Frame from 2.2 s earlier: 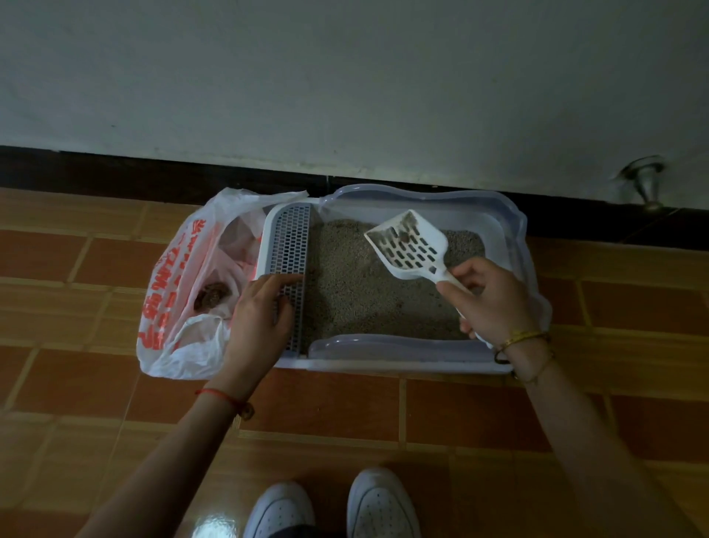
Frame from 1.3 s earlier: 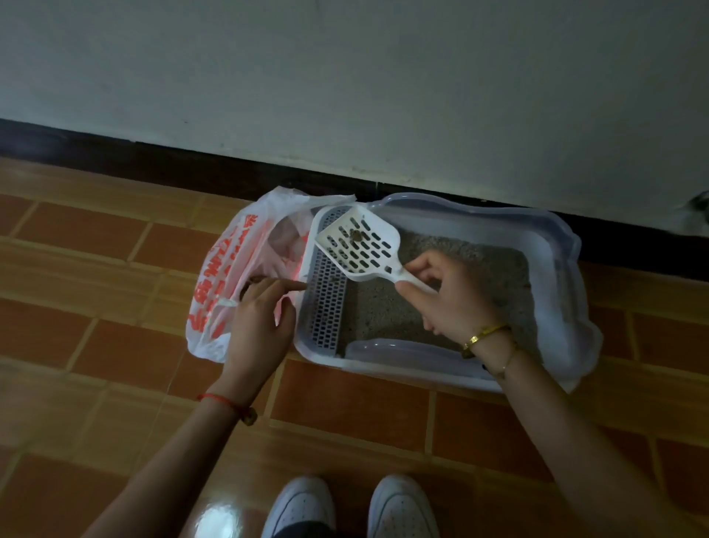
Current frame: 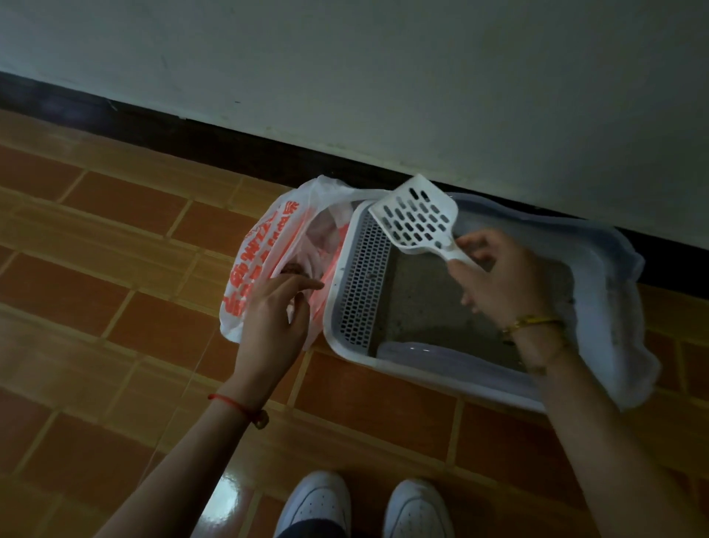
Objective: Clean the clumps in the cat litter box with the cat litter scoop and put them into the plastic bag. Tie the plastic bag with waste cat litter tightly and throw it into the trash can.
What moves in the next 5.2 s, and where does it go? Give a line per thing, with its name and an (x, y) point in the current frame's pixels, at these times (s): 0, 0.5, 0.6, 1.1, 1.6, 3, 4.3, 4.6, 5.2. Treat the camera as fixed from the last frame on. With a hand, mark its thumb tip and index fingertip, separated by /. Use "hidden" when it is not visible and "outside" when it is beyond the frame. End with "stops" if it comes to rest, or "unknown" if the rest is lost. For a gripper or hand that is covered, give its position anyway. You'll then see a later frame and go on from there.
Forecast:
white slotted litter scoop: (423, 224) (468, 262) (466, 265) (473, 306) (461, 319) stops
white plastic bag with red print: (282, 253) (282, 253) (282, 253) (282, 253) (282, 253) (288, 261) (221, 197) (234, 248) (253, 285)
left hand: (302, 296)/(319, 286) (354, 293)/(369, 286) (354, 294)/(369, 287) (354, 296)/(370, 288) (337, 296)/(356, 286) (251, 289)/(250, 282) outside (115, 96)/(134, 69) (220, 151)/(249, 163)
right hand: (450, 256)/(455, 242) (493, 286)/(497, 282) (490, 289)/(494, 285) (506, 336)/(511, 341) (487, 283)/(486, 289) (348, 171)/(357, 180) outside (203, 41)/(161, 10) (213, 152)/(207, 127)

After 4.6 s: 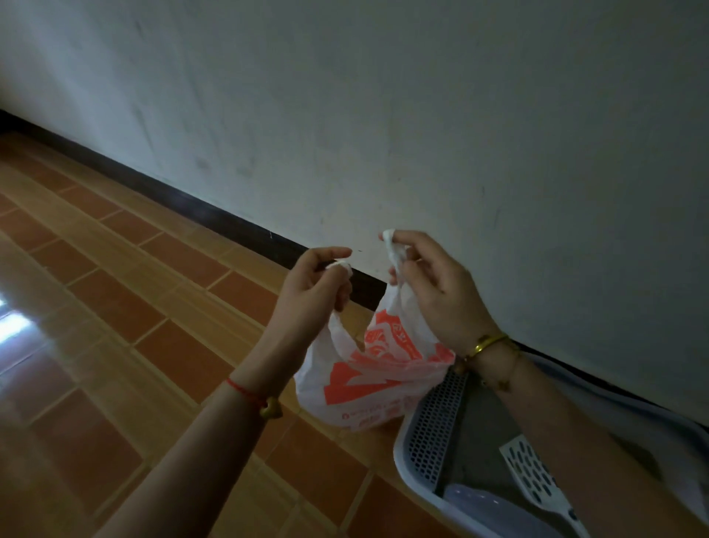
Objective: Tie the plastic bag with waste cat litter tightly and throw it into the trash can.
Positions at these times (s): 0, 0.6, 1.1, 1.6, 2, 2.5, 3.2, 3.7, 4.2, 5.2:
white plastic bag with red print: (371, 364) (371, 395) (370, 394) (368, 395) (371, 392) (388, 390) (370, 382) (374, 357) (377, 359) (372, 366)
left hand: (343, 267)/(353, 254) (381, 301)/(394, 310) (372, 299)/(387, 299) (373, 302)/(388, 301) (376, 294)/(390, 297) (379, 325)/(386, 315) (359, 301)/(379, 309) (303, 314)/(321, 313) (289, 338)/(303, 337) (326, 305)/(338, 303)
right hand: (403, 254)/(384, 236) (379, 302)/(381, 288) (368, 309)/(364, 295) (359, 319)/(366, 299) (378, 294)/(383, 291) (395, 306)/(391, 299) (373, 304)/(374, 305) (423, 310)/(422, 313) (458, 338)/(451, 350) (424, 314)/(431, 315)

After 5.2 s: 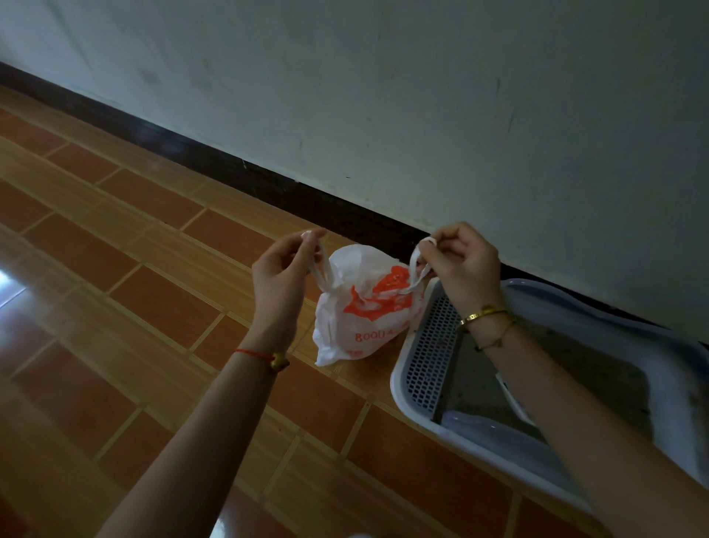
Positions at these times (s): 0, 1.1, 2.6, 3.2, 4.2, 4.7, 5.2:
white plastic bag with red print: (366, 303) (370, 130) hidden hidden hidden hidden hidden
left hand: (309, 239)/(324, 235) (348, 61)/(364, 64) unknown
right hand: (423, 243)/(430, 245) (369, 67)/(375, 59) unknown

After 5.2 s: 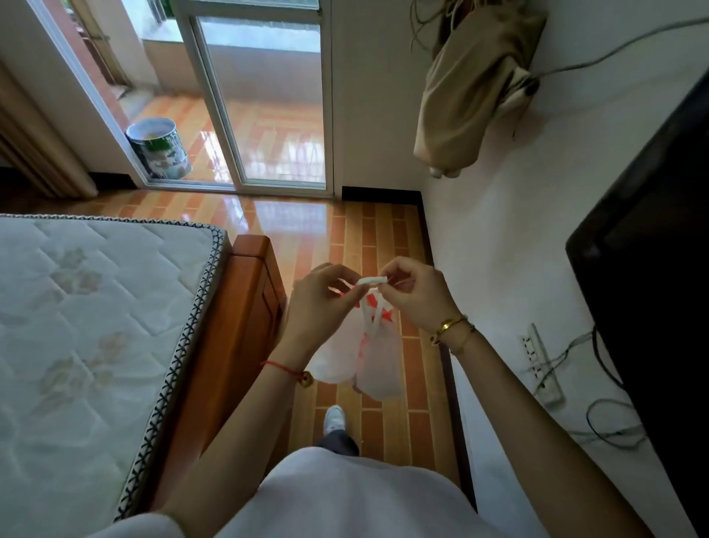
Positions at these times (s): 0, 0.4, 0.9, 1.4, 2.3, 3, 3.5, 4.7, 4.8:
white plastic bag with red print: (361, 346) (341, 257) (311, 208) (298, 157) (239, 118) (183, 102) (146, 84) (126, 89) (131, 94)
left hand: (368, 284)/(362, 284) (340, 198)/(334, 197) (308, 129)/(304, 131) (291, 87)/(287, 91) (223, 51)/(219, 54) (157, 32)/(155, 33) (119, 23)/(118, 23) (96, 39)/(96, 40) (100, 45)/(100, 47)
right hand: (376, 282)/(379, 279) (344, 195)/(348, 193) (314, 131)/(316, 132) (295, 91)/(296, 92) (229, 55)/(229, 54) (163, 35)/(163, 35) (126, 26)/(125, 24) (102, 37)/(103, 39) (105, 42)/(108, 45)

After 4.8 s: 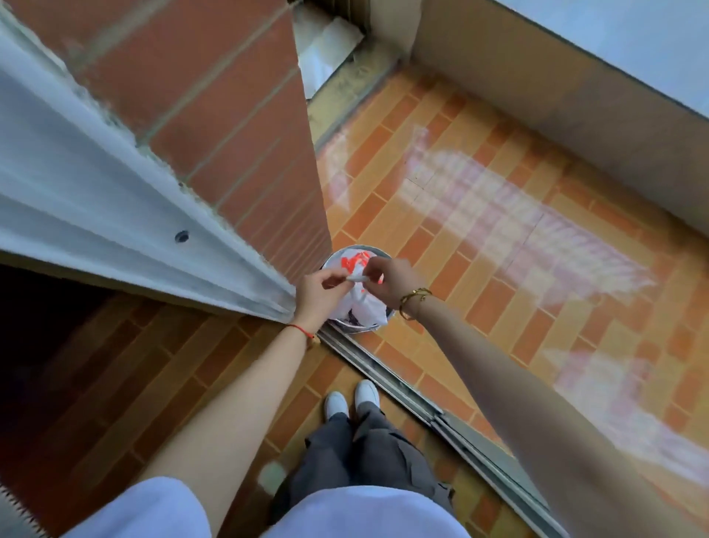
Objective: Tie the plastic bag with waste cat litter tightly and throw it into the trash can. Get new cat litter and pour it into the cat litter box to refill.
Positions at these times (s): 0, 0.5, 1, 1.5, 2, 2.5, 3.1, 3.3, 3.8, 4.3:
white plastic bag with red print: (359, 293) (356, 283) (362, 307) (362, 307) (362, 307) (362, 307) (362, 307) (362, 307) (362, 307) hidden
left hand: (351, 283)/(349, 276) (357, 278)/(357, 276) (345, 287)/(346, 280) (338, 283)/(344, 275) (371, 301)/(380, 284) (361, 381)/(381, 370) outside outside outside outside
right hand: (367, 277)/(369, 278) (372, 271)/(368, 272) (382, 279)/(380, 276) (402, 274)/(400, 264) (439, 311)/(439, 290) (442, 447)/(455, 420) outside outside outside outside

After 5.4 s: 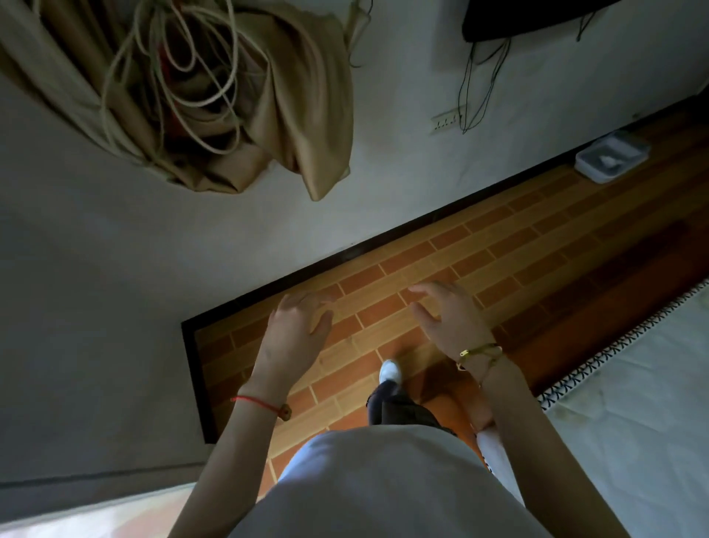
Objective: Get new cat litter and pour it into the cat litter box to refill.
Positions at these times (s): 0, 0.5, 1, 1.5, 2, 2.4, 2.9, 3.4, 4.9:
left hand: (327, 312)/(334, 299) (404, 179)/(411, 170) (480, 122)/(482, 122) (569, 74)/(576, 73) (639, 61)/(648, 61) outside outside outside outside
right hand: (413, 304)/(409, 286) (475, 183)/(472, 172) (531, 149)/(533, 142) (616, 92)/(622, 89) (678, 91)/(686, 89) outside outside outside outside

